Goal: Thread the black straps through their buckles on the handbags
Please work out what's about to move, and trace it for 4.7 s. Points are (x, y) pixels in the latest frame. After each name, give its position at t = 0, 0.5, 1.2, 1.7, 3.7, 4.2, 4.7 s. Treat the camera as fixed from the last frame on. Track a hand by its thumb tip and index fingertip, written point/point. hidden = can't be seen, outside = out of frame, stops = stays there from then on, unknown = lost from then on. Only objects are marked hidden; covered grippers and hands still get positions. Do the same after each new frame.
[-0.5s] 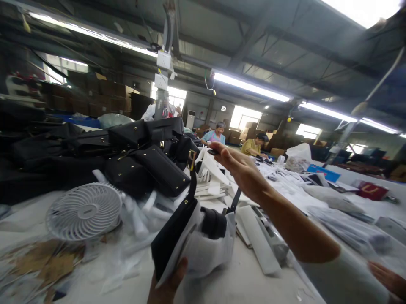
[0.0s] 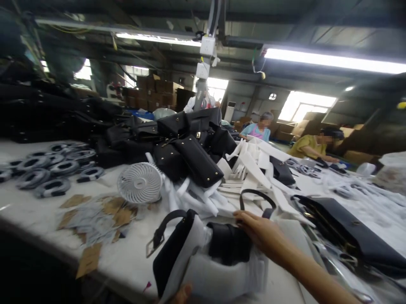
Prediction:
black handbag with white foam wrap and buckle strap: (209, 258) (232, 261) (229, 253) (229, 251) stops
translucent white strap sleeve: hidden (181, 220) (171, 221) (178, 246) (193, 208) (205, 199) (214, 192)
right hand: (244, 223)/(236, 223) (275, 253)/(259, 239) (250, 246)/(239, 230) (234, 269)/(225, 253) (291, 197)/(260, 186) (266, 180)/(262, 177) (285, 130)/(277, 129)

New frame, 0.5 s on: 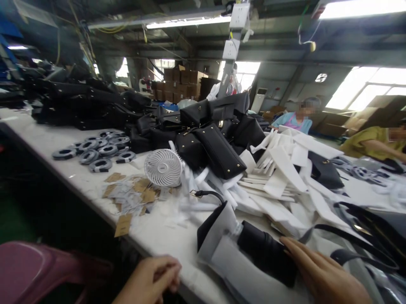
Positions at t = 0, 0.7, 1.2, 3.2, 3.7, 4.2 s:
black handbag with white foam wrap and buckle strap: (247, 258) (246, 250) (245, 247) stops
translucent white strap sleeve: (198, 207) (188, 206) (193, 230) (210, 197) (223, 190) (234, 184)
left hand: (176, 252)/(176, 257) (176, 201)/(172, 205) (198, 238)/(190, 215) (204, 167)/(204, 160) unknown
right hand: (305, 264)/(284, 243) (273, 249)/(260, 228) (251, 268)/(241, 248) (350, 202)/(297, 183) (303, 178)/(297, 174) (343, 114)/(329, 113)

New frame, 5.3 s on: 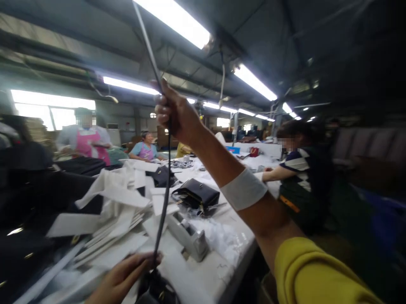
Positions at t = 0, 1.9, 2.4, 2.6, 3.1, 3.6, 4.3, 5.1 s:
black handbag with white foam wrap and buckle strap: (155, 294) outside outside outside outside outside outside outside
translucent white strap sleeve: hidden (146, 259) (145, 251) (135, 256) (142, 274) (58, 258) (48, 289) outside
left hand: (150, 259)/(159, 255) (146, 252)/(151, 249) (155, 253)/(158, 250) (142, 254)/(149, 249) (154, 277)/(164, 273) (119, 268)/(134, 266) outside/(88, 288) unknown

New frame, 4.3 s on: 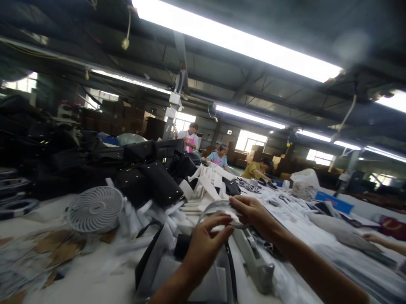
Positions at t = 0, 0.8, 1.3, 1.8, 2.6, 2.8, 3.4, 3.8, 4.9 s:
black handbag with white foam wrap and buckle strap: (184, 266) (204, 255) (201, 267) (200, 271) (191, 275) (189, 274) (183, 275) (185, 276) (192, 280)
translucent white strap sleeve: (219, 209) (198, 170) (201, 202) (191, 221) hidden hidden hidden hidden hidden
left hand: (233, 225)/(231, 222) (162, 180)/(170, 171) unknown
right hand: (229, 198)/(234, 211) (237, 171)/(242, 183) (232, 216)/(230, 229) (215, 207)/(205, 209) (181, 239)/(177, 232) (176, 238)/(173, 209) (167, 216)/(169, 227) (158, 225)/(166, 240) (162, 216)/(159, 209)

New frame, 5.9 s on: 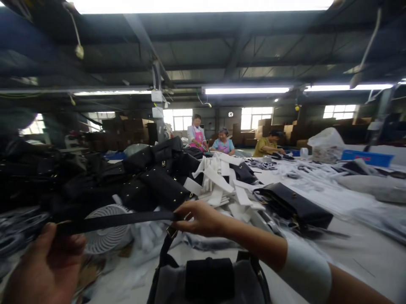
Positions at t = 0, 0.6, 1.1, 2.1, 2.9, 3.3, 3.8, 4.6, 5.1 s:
black handbag with white foam wrap and buckle strap: (209, 283) (203, 284) (201, 280) (199, 279) (196, 284) (196, 282) (184, 286) (188, 278) (198, 282)
left hand: (59, 227)/(73, 219) (172, 227)/(176, 222) (181, 237)/(183, 235) (186, 239)/(187, 237) (188, 235)/(184, 242) (184, 238)/(180, 225) (182, 243)/(182, 232) (182, 248)/(183, 235) (182, 250)/(181, 236)
right hand: (174, 227)/(171, 224) (179, 206)/(177, 209) (206, 208)/(204, 207) (204, 215)/(206, 211) (185, 235)/(187, 228) (182, 216)/(179, 208) (191, 139)/(184, 142) (179, 190)/(184, 214) (186, 231)/(200, 239)

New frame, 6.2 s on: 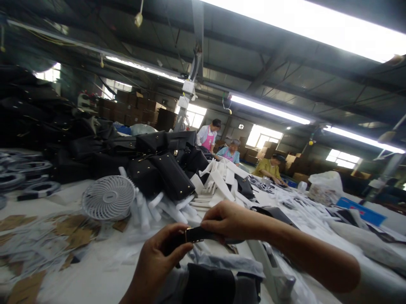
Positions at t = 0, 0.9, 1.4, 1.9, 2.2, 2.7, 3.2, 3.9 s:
black handbag with white foam wrap and buckle strap: (213, 285) (212, 293) (203, 297) (204, 294) (215, 289) (216, 288) (187, 296) (177, 302)
right hand: (202, 227)/(212, 240) (190, 263)/(187, 235) (190, 256)/(187, 237) (192, 275)/(174, 225) (201, 276)/(184, 226) (218, 236)/(204, 217) (179, 270)/(175, 263) (171, 230)/(173, 232)

